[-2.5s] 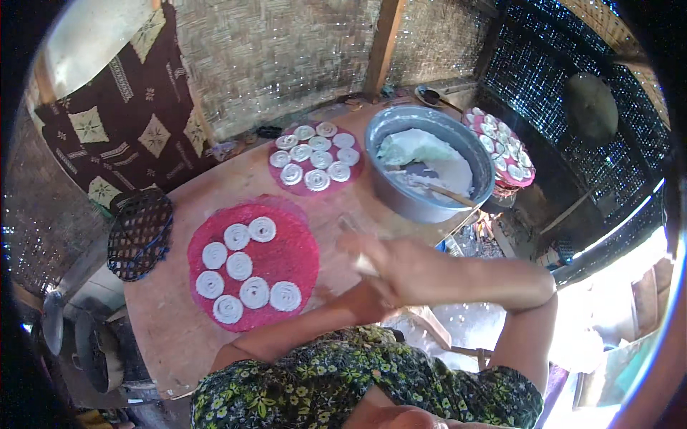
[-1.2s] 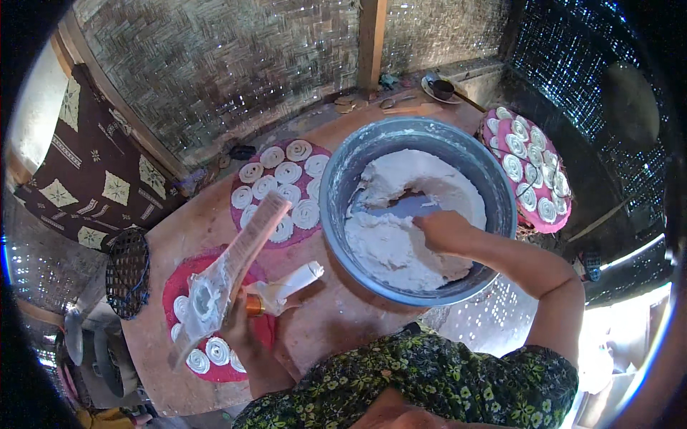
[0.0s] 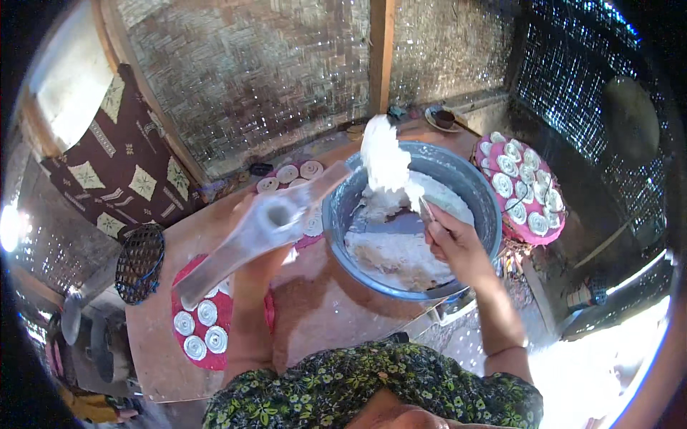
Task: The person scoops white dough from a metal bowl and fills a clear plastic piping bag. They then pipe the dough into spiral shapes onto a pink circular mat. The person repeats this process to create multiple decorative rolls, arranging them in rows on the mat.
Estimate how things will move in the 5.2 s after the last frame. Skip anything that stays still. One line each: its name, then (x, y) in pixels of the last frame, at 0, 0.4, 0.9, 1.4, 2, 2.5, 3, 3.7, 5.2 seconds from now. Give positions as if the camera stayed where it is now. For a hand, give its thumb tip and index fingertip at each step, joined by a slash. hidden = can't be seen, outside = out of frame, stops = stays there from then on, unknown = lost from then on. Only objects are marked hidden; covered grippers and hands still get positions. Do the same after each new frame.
wooden dough press barrel with orange nozzle: (274, 220) (334, 184) (339, 181) (377, 199) (375, 203) (349, 169) (361, 180) (259, 154) (212, 319)
pale wooden press plunger: (281, 257) (242, 204) (254, 199) (276, 186) (281, 189) (287, 217) (281, 209) (293, 234) (214, 308)
wooden dough spatula: (404, 184) (404, 209) (423, 215) (419, 207) (438, 213) (453, 165) (416, 199) (436, 256) (333, 310)
left hand: (292, 217)/(281, 203) (351, 173)/(336, 162) (364, 185)/(352, 165) (376, 185)/(367, 172) (386, 190)/(372, 172) (375, 169)/(367, 156) (377, 174)/(364, 155) (286, 174)/(284, 156) (222, 349)/(227, 330)
right hand: (428, 230)/(419, 214) (443, 239)/(431, 217) (476, 240)/(463, 217) (450, 229)/(436, 205) (463, 232)/(454, 207) (466, 220)/(470, 191) (433, 228)/(428, 206) (429, 258)/(430, 248) (210, 346)/(219, 290)

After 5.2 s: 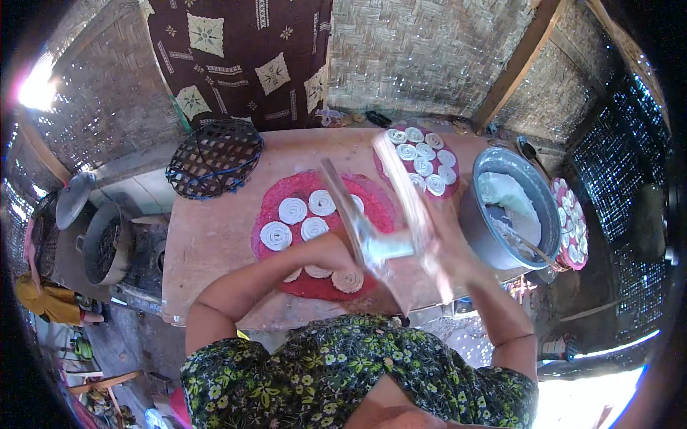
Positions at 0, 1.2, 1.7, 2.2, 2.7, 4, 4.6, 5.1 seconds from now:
wooden dough press barrel with orange nozzle: (364, 238) (355, 221) (357, 220) (363, 220) (373, 223) (397, 199) (385, 225) (400, 234)
pale wooden press plunger: (422, 223) (369, 200) (365, 193) (374, 194) (385, 199) (423, 193) (430, 213) (434, 223)
left hand: (369, 272)/(374, 254) (348, 133)/(342, 138) (341, 142)/(336, 149) (348, 138)/(342, 144) (360, 144)/(352, 149) (342, 212)/(338, 204) (321, 112)/(377, 118) (379, 146)/(408, 154)
right hand: (417, 259)/(413, 209) (381, 246)/(374, 245) (382, 230)/(373, 240) (396, 229)/(385, 242) (401, 238)/(399, 252) (431, 236)/(415, 238) (453, 276)/(416, 260) (456, 242)/(413, 272)

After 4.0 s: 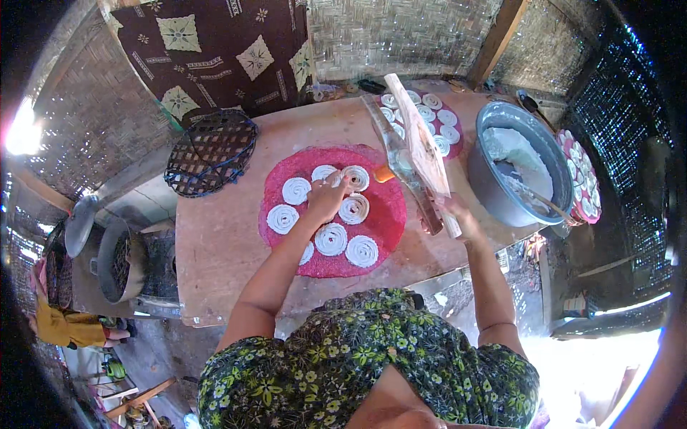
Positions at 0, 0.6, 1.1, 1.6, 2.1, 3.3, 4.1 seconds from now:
wooden dough press barrel with orange nozzle: (399, 163) (391, 192) (408, 199) (400, 200) (401, 190) (422, 182) (427, 184)
pale wooden press plunger: (425, 153) (436, 173) (442, 184) (419, 185) (420, 176) (442, 175) (449, 180)
left hand: (346, 185)/(341, 178) (306, 85)/(365, 82) (373, 112)/(405, 117) (350, 135)/(380, 135) (346, 120)/(379, 124) (386, 187)/(387, 190) (380, 213)/(370, 189)
right hand: (440, 197)/(424, 202) (469, 237)/(428, 224) (467, 201)/(426, 237) (438, 203)/(428, 227) (443, 203)/(433, 228) (455, 208)/(441, 224) (463, 217)/(444, 235)

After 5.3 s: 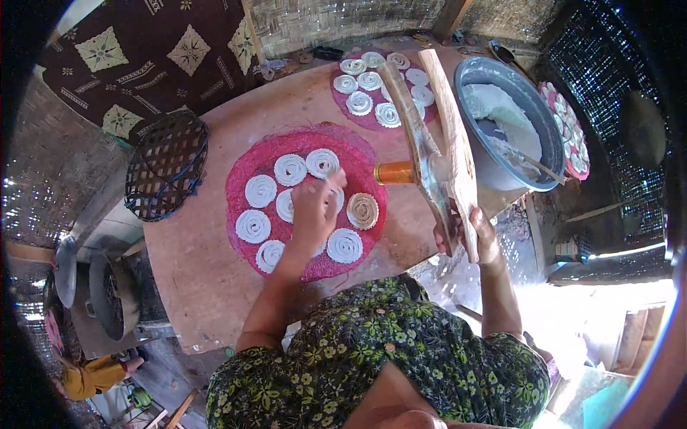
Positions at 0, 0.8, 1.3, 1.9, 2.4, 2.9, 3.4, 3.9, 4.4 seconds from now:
wooden dough press barrel with orange nozzle: (427, 168) (362, 158) (367, 148) (359, 150) (362, 146) (383, 148) (434, 170) (446, 183) (450, 178)
pale wooden press plunger: (458, 156) (369, 141) (377, 132) (371, 135) (376, 130) (397, 137) (448, 170) (437, 183) (439, 179)
left hand: (338, 197)/(338, 169) (288, 100)/(313, 100) (286, 88)/(312, 88) (284, 81)/(311, 81) (327, 148)/(331, 148) (340, 177)/(338, 178) (341, 179)/(332, 173) (215, 232)/(215, 228) (245, 242)/(239, 242)
right hand: (479, 211)/(438, 219) (396, 146)/(397, 180) (404, 141)/(413, 178) (395, 149)/(396, 176) (400, 145)/(388, 171) (420, 158)/(402, 182) (456, 196)/(453, 204) (412, 194)/(420, 185) (378, 184)/(380, 184)

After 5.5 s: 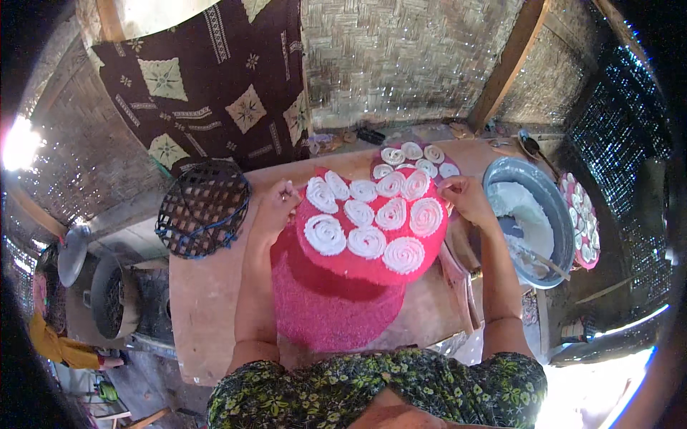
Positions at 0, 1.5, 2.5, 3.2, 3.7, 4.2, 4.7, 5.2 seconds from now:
wooden dough press barrel with orange nozzle: (466, 272) (466, 272) (392, 295) (418, 310) (444, 285) (385, 256) (419, 284) (420, 287)
pale wooden press plunger: (455, 272) (455, 272) (409, 301) (432, 321) (451, 302) (393, 267) (427, 300) (430, 301)
round pink mesh mat with dough spirals: (371, 223) (377, 186) stops
empty round pink mesh mat: (337, 292) (337, 292) (312, 296) (329, 291) (321, 301) (302, 298) (299, 307) (307, 295)
left hand: (299, 197)/(297, 197) (275, 284)/(259, 271) (320, 306)/(304, 284) (307, 243)/(302, 224) (312, 231)/(313, 229) (300, 245)/(300, 226) (299, 260)/(299, 242) (294, 246)/(294, 229)
right hand: (442, 192)/(439, 195) (459, 301)/(479, 276) (413, 334)/(410, 318) (423, 346)/(418, 342) (436, 333)/(433, 330) (388, 307)/(389, 299) (414, 332)/(415, 324) (414, 332)/(418, 323)

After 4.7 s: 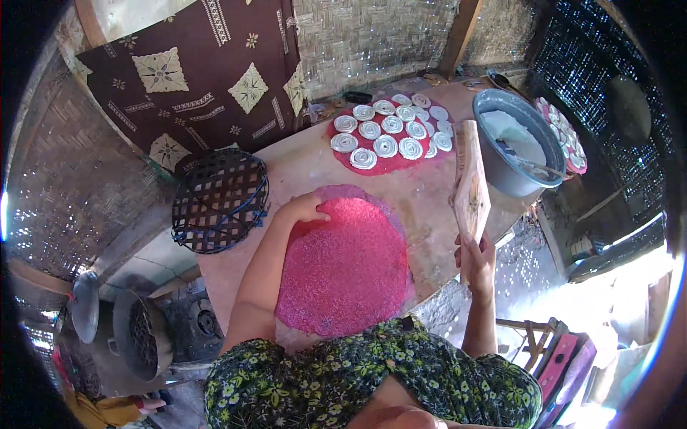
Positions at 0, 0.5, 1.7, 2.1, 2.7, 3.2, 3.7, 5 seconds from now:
wooden dough press barrel with orange nozzle: (457, 193) (460, 195) (467, 201) (450, 212) (362, 302) (439, 302) (508, 237) (419, 174)
pale wooden press plunger: (471, 199) (474, 199) (477, 202) (455, 209) (372, 279) (439, 271) (554, 277) (446, 193)
wooden dough spatula: (537, 167) (537, 167) (537, 167) (537, 167) (537, 167) (537, 167) (537, 167) (518, 148)
empty round pink mesh mat: (342, 267) (344, 255) (341, 247) (319, 253) (365, 259) stops
left hand: (333, 218)/(325, 204) (320, 210)/(315, 194) (317, 195)/(311, 181) (285, 216)/(276, 198) (400, 290)/(404, 265) (438, 325)/(442, 306) (514, 270)/(513, 254) (442, 170)/(435, 158)
right hand: (468, 235)/(463, 233) (469, 234)/(466, 230) (471, 238)/(468, 232) (454, 251)/(455, 237) (430, 308)/(432, 302) (510, 320)/(504, 294) (570, 220)/(574, 202) (532, 145)/(531, 146)

